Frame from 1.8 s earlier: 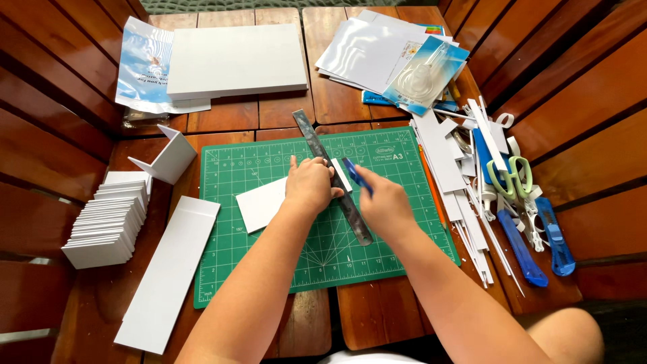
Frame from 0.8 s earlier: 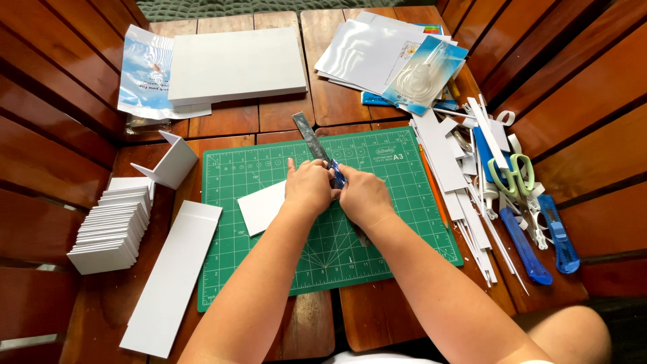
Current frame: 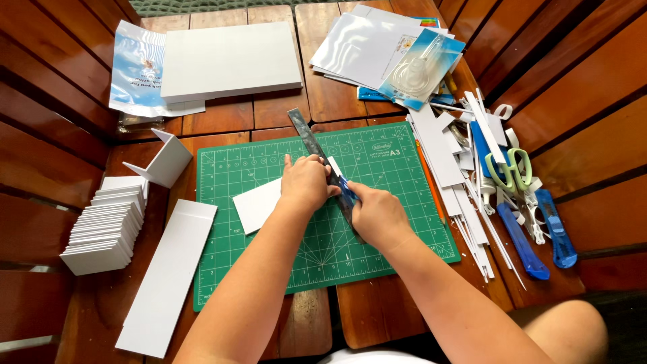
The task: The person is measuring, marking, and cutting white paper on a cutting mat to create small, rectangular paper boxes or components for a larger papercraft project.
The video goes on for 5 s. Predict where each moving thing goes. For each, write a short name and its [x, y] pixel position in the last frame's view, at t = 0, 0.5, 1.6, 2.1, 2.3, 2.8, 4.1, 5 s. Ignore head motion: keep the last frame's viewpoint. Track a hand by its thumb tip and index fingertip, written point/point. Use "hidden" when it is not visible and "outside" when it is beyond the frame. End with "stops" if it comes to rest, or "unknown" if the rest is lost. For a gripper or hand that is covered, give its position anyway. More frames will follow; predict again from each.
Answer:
blue utility knife: [347, 191] [355, 203] [338, 172] [335, 173] [336, 174] [343, 185] [342, 169] [335, 175]
right hand: [364, 205]/[348, 186] [372, 219]/[357, 199] [349, 183]/[337, 164] [346, 178]/[334, 164] [347, 181]/[336, 167] [360, 196]/[345, 181] [353, 182]/[341, 163] [348, 182]/[333, 167]

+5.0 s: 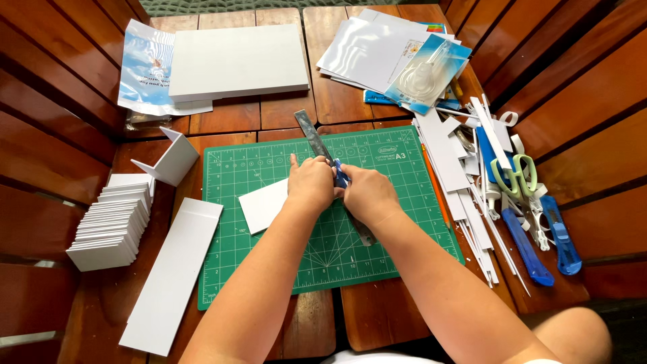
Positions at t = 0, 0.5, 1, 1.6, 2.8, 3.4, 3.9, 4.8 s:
blue utility knife: [342, 177] [352, 193] [368, 213] [343, 173] [368, 166] [352, 162] [340, 169] [377, 168]
right hand: [354, 184]/[339, 169] [370, 207]/[353, 189] [385, 228]/[366, 210] [354, 183]/[343, 166] [368, 187]/[364, 172] [354, 176]/[352, 169] [347, 178]/[340, 164] [378, 192]/[377, 174]

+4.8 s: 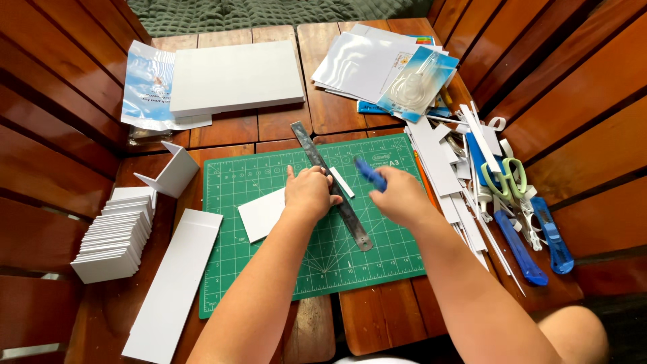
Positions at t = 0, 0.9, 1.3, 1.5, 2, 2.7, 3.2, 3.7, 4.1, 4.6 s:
blue utility knife: [371, 175] [410, 172] [511, 162] [412, 200] [356, 211] [385, 208] [365, 207] stops
metal ruler: [332, 186] [331, 186] [331, 185] [332, 186] [329, 183] [344, 193] [333, 191] stops
white rectangular paper card: [286, 207] [285, 209] [284, 209] [285, 208] [288, 207] [316, 204] stops
thin white paper offcut strip: [342, 182] [398, 177] hidden hidden hidden hidden hidden hidden hidden hidden
left hand: [339, 199]/[332, 180] [340, 200]/[333, 179] [339, 200]/[332, 179] [338, 199]/[332, 178] [325, 216]/[308, 184] [337, 218]/[326, 196] [336, 221]/[325, 196] [336, 204]/[331, 188] stops
right hand: [373, 198]/[372, 181] [403, 190]/[409, 184] [483, 176]/[485, 174] [411, 213]/[418, 202] [347, 228]/[365, 216] [374, 233]/[374, 219] [360, 230]/[358, 221] stops

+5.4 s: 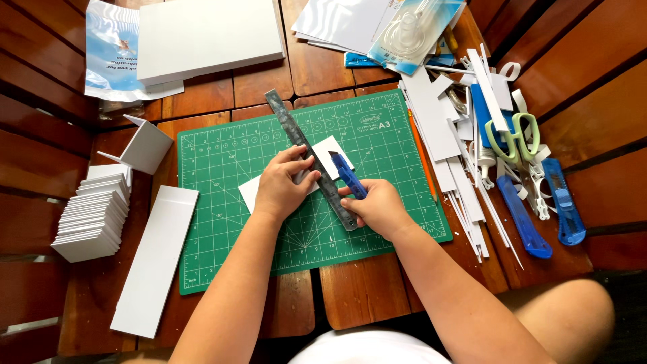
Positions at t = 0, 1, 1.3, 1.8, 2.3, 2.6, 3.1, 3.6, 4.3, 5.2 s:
blue utility knife: [349, 177] [349, 177] [348, 177] [349, 177] [349, 178] [349, 178] [349, 178] [352, 176] [328, 158] [320, 165]
right hand: [344, 203]/[342, 194] [343, 203]/[342, 194] [344, 203]/[342, 194] [344, 204]/[342, 195] [344, 203]/[341, 195] [344, 203]/[341, 195] [344, 203]/[341, 195] [343, 199]/[345, 194] [335, 171]/[328, 150] [331, 175]/[322, 155]

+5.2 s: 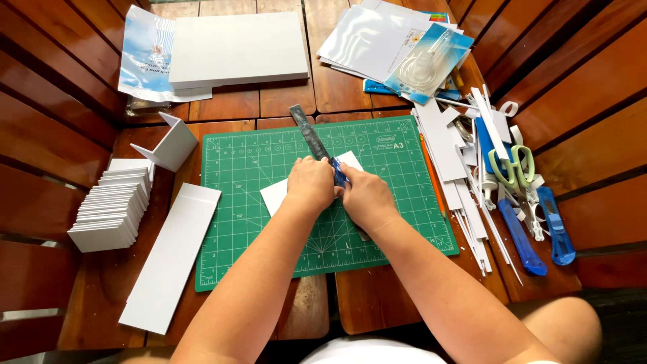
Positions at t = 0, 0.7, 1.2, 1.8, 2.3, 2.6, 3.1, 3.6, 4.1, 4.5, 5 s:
blue utility knife: [340, 175] [345, 186] [354, 200] [370, 208] [340, 171] [340, 173] [338, 174] [344, 182] [353, 198] [358, 206] [349, 168]
right hand: [350, 185]/[341, 167] [358, 201]/[348, 182] [367, 217]/[356, 196] [380, 221]/[366, 202] [351, 182]/[341, 162] [350, 184]/[341, 164] [348, 183]/[339, 164] [355, 194]/[343, 176] [368, 212]/[355, 194] [372, 221]/[360, 202] [361, 184]/[348, 161]

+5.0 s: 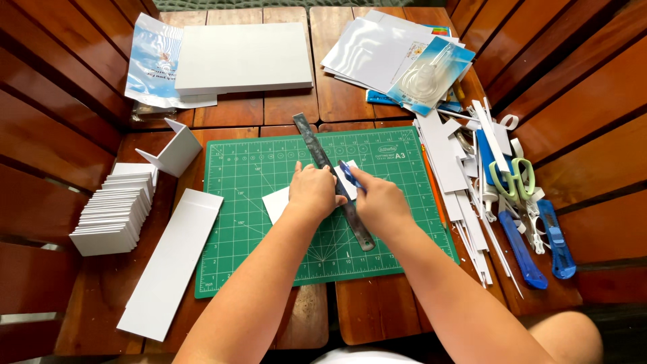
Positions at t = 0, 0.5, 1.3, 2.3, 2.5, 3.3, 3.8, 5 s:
blue utility knife: [352, 177] [343, 181] [348, 193] [367, 188] [347, 176] [343, 182] [348, 193] [346, 176]
right hand: [363, 193]/[351, 171] [353, 191]/[342, 172] [362, 204]/[349, 187] [378, 205]/[363, 183] [357, 191]/[347, 172] [352, 190]/[339, 175] [362, 204]/[348, 188] [357, 189]/[346, 170]

